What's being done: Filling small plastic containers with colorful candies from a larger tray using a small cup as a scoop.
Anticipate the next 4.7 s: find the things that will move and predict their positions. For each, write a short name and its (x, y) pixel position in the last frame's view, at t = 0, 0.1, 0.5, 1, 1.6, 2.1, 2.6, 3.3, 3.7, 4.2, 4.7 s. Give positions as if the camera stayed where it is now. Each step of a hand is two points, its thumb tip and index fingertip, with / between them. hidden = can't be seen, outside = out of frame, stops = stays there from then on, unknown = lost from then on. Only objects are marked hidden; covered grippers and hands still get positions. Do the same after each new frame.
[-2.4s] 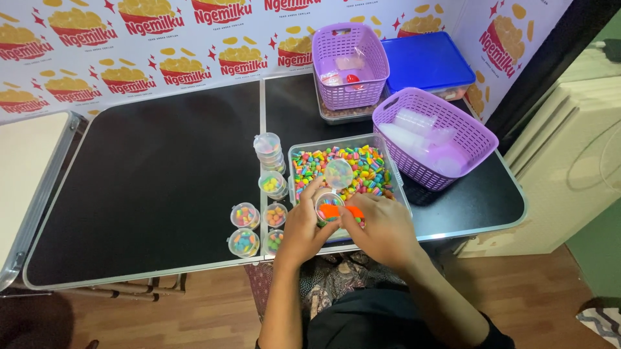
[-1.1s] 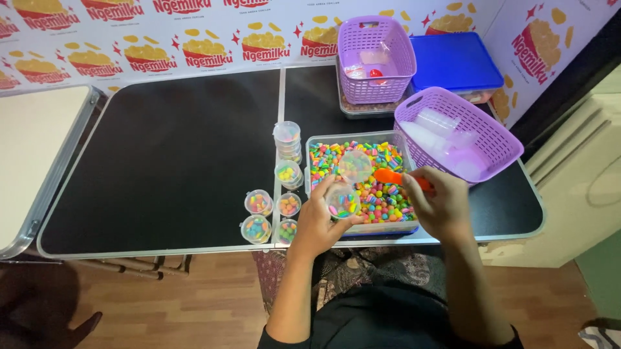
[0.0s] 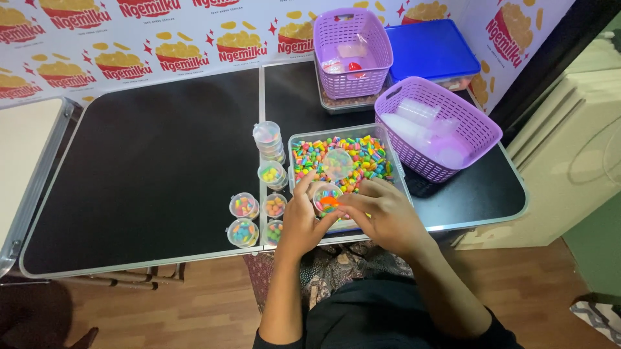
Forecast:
small orange plastic spoon: (336, 203) (335, 201) (340, 194) (345, 190) (369, 165) (361, 173) (348, 206) (342, 205) (346, 204) (350, 200) (346, 203)
small clear cup with hinged lid: (328, 200) (328, 198) (328, 200) (329, 200) (326, 197) (327, 169) (328, 174) stops
left hand: (345, 210)/(315, 171) (346, 211)/(315, 172) (346, 211)/(315, 173) (347, 213)/(316, 173) (347, 210)/(315, 172) (348, 178)/(311, 139) (347, 184)/(310, 143) (346, 185)/(310, 145) stops
right hand: (344, 205)/(340, 205) (342, 205)/(340, 205) (348, 200)/(339, 196) (351, 195)/(348, 192) (377, 164)/(374, 168) (366, 175)/(365, 177) (347, 204)/(343, 204) (348, 204)/(352, 208) (341, 202)/(344, 207) (352, 192)/(355, 204) (341, 198)/(345, 204)

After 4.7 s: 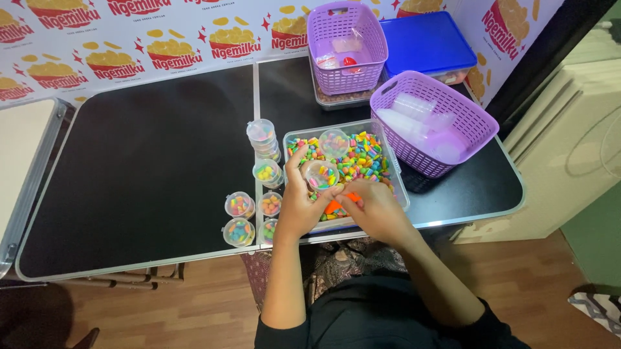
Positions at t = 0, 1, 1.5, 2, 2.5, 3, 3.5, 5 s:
small orange plastic spoon: (343, 202) (339, 200) (356, 202) (349, 179) (375, 165) (350, 182) (342, 190) (347, 188)
left hand: (339, 186)/(304, 146) (340, 186)/(304, 146) (340, 188)/(304, 148) (349, 194)/(315, 149) stops
right hand: (338, 197)/(342, 203) (335, 191)/(347, 212) (357, 194)/(363, 206) (354, 173)/(351, 179) (383, 158)/(379, 164) (354, 179)/(354, 183) (348, 185)/(345, 188) (351, 183)/(349, 186)

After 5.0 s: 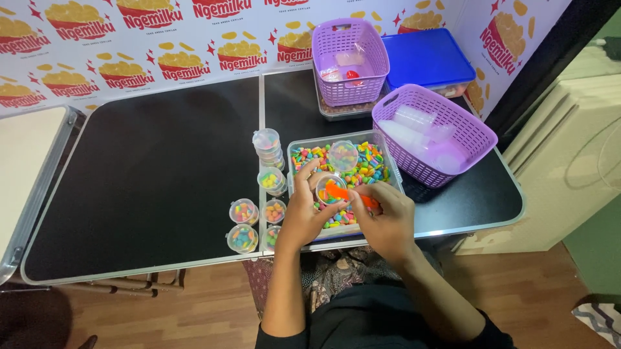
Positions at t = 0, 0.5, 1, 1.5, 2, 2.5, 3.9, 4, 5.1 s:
small orange plastic spoon: (347, 196) (343, 198) (351, 190) (355, 196) (340, 212) (342, 213) (348, 179) (348, 180) (362, 184)
left hand: (345, 203)/(316, 163) (346, 203)/(317, 161) (346, 203)/(317, 161) (336, 194)/(310, 160) (337, 196)/(311, 160) (336, 194)/(312, 160) (341, 202)/(315, 163) (340, 203)/(315, 163) (334, 197)/(307, 162)
right hand: (351, 190)/(349, 194) (348, 192)/(344, 195) (359, 187)/(355, 189) (355, 192)/(359, 191) (340, 204)/(344, 213) (345, 203)/(344, 210) (351, 175)/(350, 175) (352, 178)/(351, 176) (364, 178)/(367, 178)

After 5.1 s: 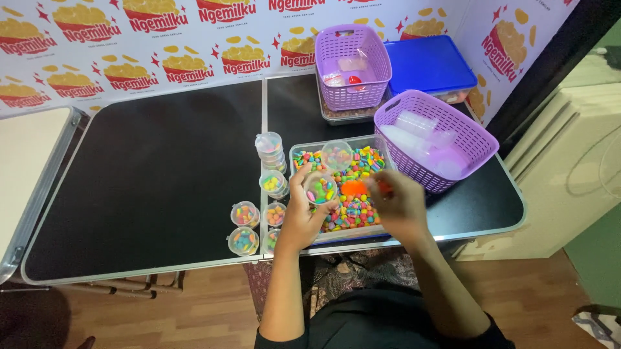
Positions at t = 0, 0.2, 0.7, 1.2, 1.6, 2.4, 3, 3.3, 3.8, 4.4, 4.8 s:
small orange plastic spoon: (363, 188) (344, 208) (331, 218) (334, 214) (338, 207) (335, 188) (344, 193) (361, 188) (382, 201) stops
small clear cup with hinged lid: (320, 190) (319, 188) (316, 188) (317, 189) (314, 188) (323, 194) (323, 196) (323, 193) (326, 198) (332, 202) (336, 200)
left hand: (335, 201)/(308, 165) (335, 199)/(308, 164) (331, 199)/(303, 164) (332, 198)/(303, 163) (329, 195)/(300, 162) (340, 206)/(310, 165) (340, 207)/(311, 165) (339, 207)/(309, 164) (343, 211)/(314, 164) (343, 209)/(333, 193) (338, 211)/(335, 192)
right hand: (365, 181)/(368, 182) (340, 202)/(343, 203) (329, 214)/(334, 218) (331, 207)/(336, 216) (336, 199)/(340, 209) (341, 188)/(341, 187) (349, 183)/(346, 188) (366, 181)/(366, 187) (340, 206)/(345, 173) (338, 208)/(335, 193) (343, 209)/(340, 192)

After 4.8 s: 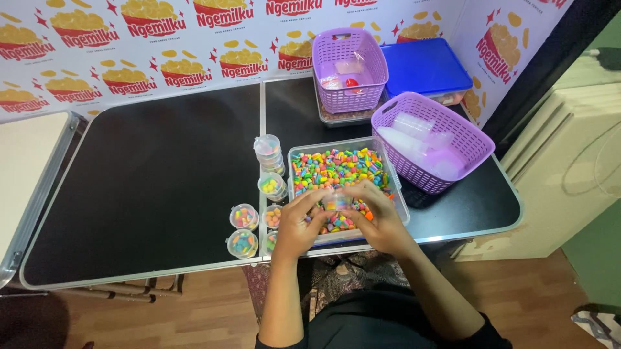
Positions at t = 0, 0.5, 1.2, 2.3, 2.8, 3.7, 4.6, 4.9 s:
small clear cup with hinged lid: (335, 202) (334, 208) (342, 219) (357, 218) (364, 225) (269, 245) stops
left hand: (337, 213)/(335, 194) (340, 216)/(332, 201) (349, 229)/(337, 211) (358, 225)/(349, 208) (366, 238)/(355, 212) (279, 252)/(267, 262) (292, 262)/(291, 262) (303, 263)/(304, 262)
right hand: (342, 211)/(339, 194) (342, 212)/(334, 195) (348, 224)/(350, 203) (366, 224)/(356, 207) (368, 231)/(363, 216) (442, 153)/(442, 148) (450, 146)/(437, 151) (455, 148)/(447, 152)

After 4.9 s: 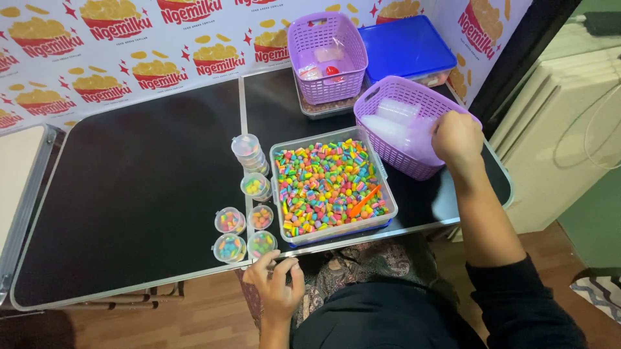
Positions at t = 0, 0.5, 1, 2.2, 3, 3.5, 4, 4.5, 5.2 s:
small orange plastic spoon: (365, 202) (365, 202) (365, 202) (347, 191) (334, 225) (339, 195) (337, 204) (341, 203) (333, 198)
small clear cup with hinged lid: (427, 138) (421, 136) (348, 202) (294, 190) (292, 190) (291, 190) (295, 191) (297, 190) (314, 197)
left hand: (294, 262)/(295, 260) (293, 265)/(296, 265) (341, 227)/(320, 193) (320, 191)/(295, 174) (316, 189)/(295, 181) (316, 188)/(295, 182) (318, 189)/(298, 183) (318, 192)/(297, 178) (332, 206)/(317, 187)
right hand: (443, 130)/(435, 135) (436, 131)/(424, 123) (351, 188)/(347, 192) (354, 185)/(352, 181) (341, 234)/(338, 223) (342, 196)/(337, 190) (341, 201)/(338, 205) (342, 192)/(349, 205) (338, 198)/(332, 193)

